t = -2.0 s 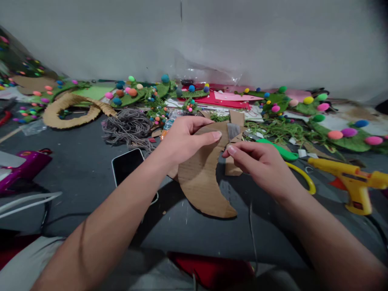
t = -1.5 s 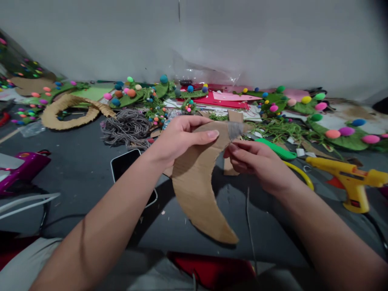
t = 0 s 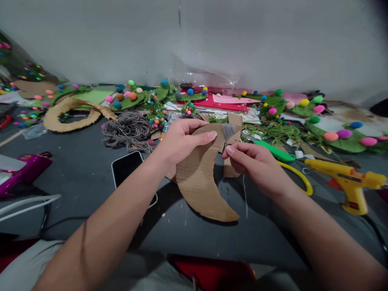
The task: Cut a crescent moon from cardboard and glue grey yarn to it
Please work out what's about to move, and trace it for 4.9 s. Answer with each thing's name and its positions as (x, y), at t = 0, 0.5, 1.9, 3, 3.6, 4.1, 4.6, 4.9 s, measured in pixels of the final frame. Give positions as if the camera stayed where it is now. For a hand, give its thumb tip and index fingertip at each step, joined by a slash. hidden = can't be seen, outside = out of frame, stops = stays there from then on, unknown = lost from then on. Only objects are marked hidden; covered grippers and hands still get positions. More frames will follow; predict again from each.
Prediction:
cardboard crescent moon: (196, 172) (180, 196) (194, 172) (175, 201) (192, 179) (196, 173) (184, 193) (176, 202)
grey yarn strand: (228, 133) (236, 170) (226, 137) (230, 181) (228, 143) (228, 133) (236, 161) (233, 183)
left hand: (220, 134)/(217, 133) (226, 169)/(226, 166) (219, 140)/(217, 138) (220, 179)/(222, 178) (220, 146)/(220, 149) (219, 135)/(217, 135) (226, 160)/(225, 160) (224, 180)/(227, 178)
right hand: (225, 148)/(223, 160) (224, 163)/(232, 170) (221, 154)/(220, 165) (221, 168)/(232, 172) (226, 152)/(224, 161) (225, 151)/(224, 161) (230, 159)/(234, 166) (224, 165)/(234, 173)

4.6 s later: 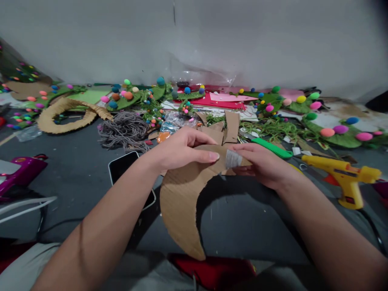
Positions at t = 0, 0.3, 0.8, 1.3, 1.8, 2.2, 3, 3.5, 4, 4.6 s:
cardboard crescent moon: (181, 192) (174, 201) (177, 196) (183, 187) (199, 174) (201, 167) (208, 197) (206, 186) (204, 195) (207, 198)
grey yarn strand: (233, 159) (231, 180) (224, 168) (220, 151) (229, 135) (229, 128) (234, 130) (224, 141) (218, 148) (215, 149)
left hand: (223, 158)/(222, 158) (221, 178)/(225, 176) (214, 167)/(219, 166) (216, 158)/(224, 147) (223, 140)/(225, 127) (221, 133)/(222, 117) (231, 139)/(233, 131) (223, 151)/(230, 147) (213, 162)/(223, 155) (216, 159)/(213, 163)
right hand: (227, 157)/(231, 164) (222, 163)/(231, 171) (219, 158)/(225, 161) (220, 157)/(220, 161) (226, 149)/(228, 151) (228, 142)/(229, 147) (234, 141)/(233, 146) (223, 152)/(223, 153) (219, 155)/(219, 157) (219, 158)/(219, 160)

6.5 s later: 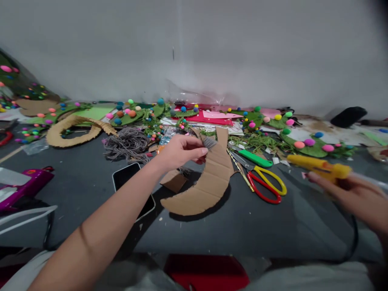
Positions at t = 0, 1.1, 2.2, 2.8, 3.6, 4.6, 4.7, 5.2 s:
cardboard crescent moon: (212, 182) (206, 172) (207, 173) (206, 175) stops
grey yarn strand: (209, 143) (200, 137) stops
yellow hot glue gun: (321, 171) (236, 152) (232, 151) stops
left hand: (209, 152)/(205, 158) (202, 146)/(200, 150) stops
right hand: (308, 174)/(320, 184) (225, 160)/(221, 158) (219, 159)/(216, 148) unknown

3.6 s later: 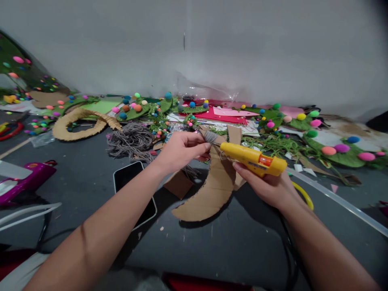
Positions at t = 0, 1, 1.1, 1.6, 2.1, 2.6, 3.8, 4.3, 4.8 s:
cardboard crescent moon: (217, 185) (217, 186) (217, 185) (217, 185) (214, 180) stops
yellow hot glue gun: (255, 161) (255, 161) (255, 160) (256, 161) (270, 144) (270, 150) (268, 156) stops
right hand: (232, 166)/(228, 163) (232, 165)/(228, 162) (232, 165)/(228, 162) (232, 166)/(228, 163) (248, 167)/(248, 150) (250, 156)/(247, 159) (242, 156)/(249, 163) (244, 153)/(249, 161) (244, 157)/(243, 160)

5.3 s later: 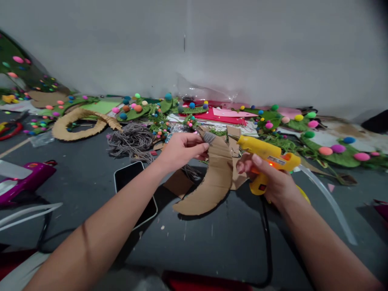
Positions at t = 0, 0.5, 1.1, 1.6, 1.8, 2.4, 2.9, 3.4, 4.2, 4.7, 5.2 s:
cardboard crescent moon: (217, 179) (217, 179) (217, 178) (216, 178) (216, 180) (212, 180) (212, 181) (210, 184) stops
grey yarn strand: (209, 138) (208, 138) (208, 137) (207, 138) (207, 140) (203, 143) stops
yellow hot glue gun: (268, 156) (272, 164) (278, 176) (271, 155) (267, 157) (250, 160) (242, 162) (238, 167) (235, 169) stops
left hand: (212, 147)/(209, 150) (211, 146)/(209, 149) (212, 148)/(208, 151) (209, 147)/(208, 150) (210, 149)/(208, 152) (205, 149)/(203, 154) stops
right hand: (248, 156)/(248, 172) (267, 179)/(269, 196) (278, 197)/(281, 211) (245, 155)/(257, 175) (243, 153)/(249, 167) (230, 160)/(229, 160) (224, 164)/(225, 168) (221, 169)/(229, 177) (220, 171)/(224, 176) stops

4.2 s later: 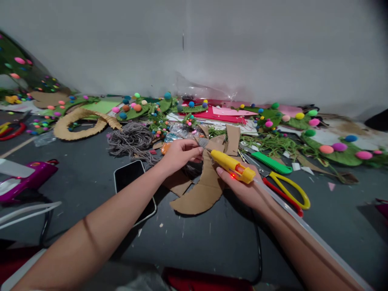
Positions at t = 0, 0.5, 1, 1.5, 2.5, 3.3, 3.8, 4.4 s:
yellow hot glue gun: (233, 167) (233, 167) (233, 167) (246, 163) hidden (244, 164) (237, 165) (240, 163)
right hand: (219, 169)/(222, 175) (217, 169)/(223, 176) (217, 169)/(221, 175) (226, 163)/(226, 168) unknown

